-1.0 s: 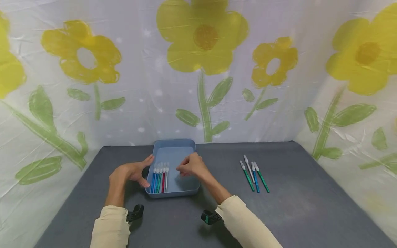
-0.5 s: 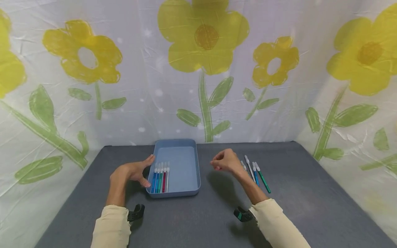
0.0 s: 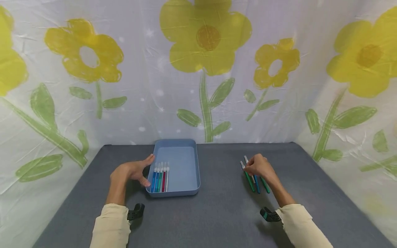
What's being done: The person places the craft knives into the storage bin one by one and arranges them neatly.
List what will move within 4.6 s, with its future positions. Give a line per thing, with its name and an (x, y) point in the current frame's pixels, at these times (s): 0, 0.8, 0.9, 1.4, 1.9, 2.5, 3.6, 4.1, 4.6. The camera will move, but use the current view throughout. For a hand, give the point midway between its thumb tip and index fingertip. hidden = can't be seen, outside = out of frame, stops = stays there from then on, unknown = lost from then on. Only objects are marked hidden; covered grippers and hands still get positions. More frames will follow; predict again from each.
green craft knife with white cap: (247, 176) (247, 176) (247, 177) (243, 176) (222, 168) (178, 172) (171, 177) stops
right hand: (242, 171) (243, 177) (243, 177) (240, 174) (218, 168) (176, 172) (167, 178) (168, 177) (187, 163)

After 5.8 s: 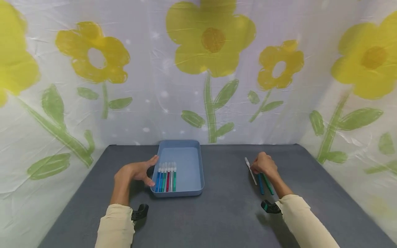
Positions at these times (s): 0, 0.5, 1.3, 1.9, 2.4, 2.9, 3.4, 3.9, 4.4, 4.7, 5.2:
white craft knife: (251, 171) (250, 170) (242, 166) (220, 164) (192, 168) (183, 176) (178, 177) stops
right hand: (250, 169) (248, 168) (240, 166) (216, 163) (190, 167) (180, 175) (176, 177) (175, 175) (192, 161) (212, 160) (247, 168)

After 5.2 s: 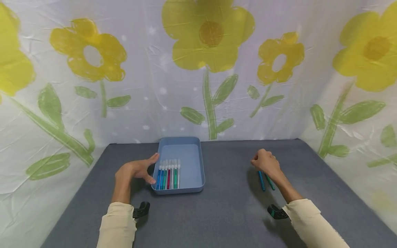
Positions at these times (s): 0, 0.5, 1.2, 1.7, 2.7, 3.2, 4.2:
blue craft knife with white cap: (261, 176) (261, 176) (260, 175) (244, 168) (188, 169) (183, 174) (187, 175)
right hand: (248, 164) (259, 172) (256, 174) (240, 170) (185, 170) (180, 174) (183, 171)

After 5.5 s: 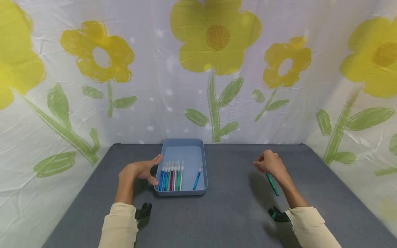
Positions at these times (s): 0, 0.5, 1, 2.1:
green craft knife with white cap: (270, 179) (270, 179) (269, 179) (256, 170)
right hand: (251, 166) (271, 177) (267, 179) (254, 168)

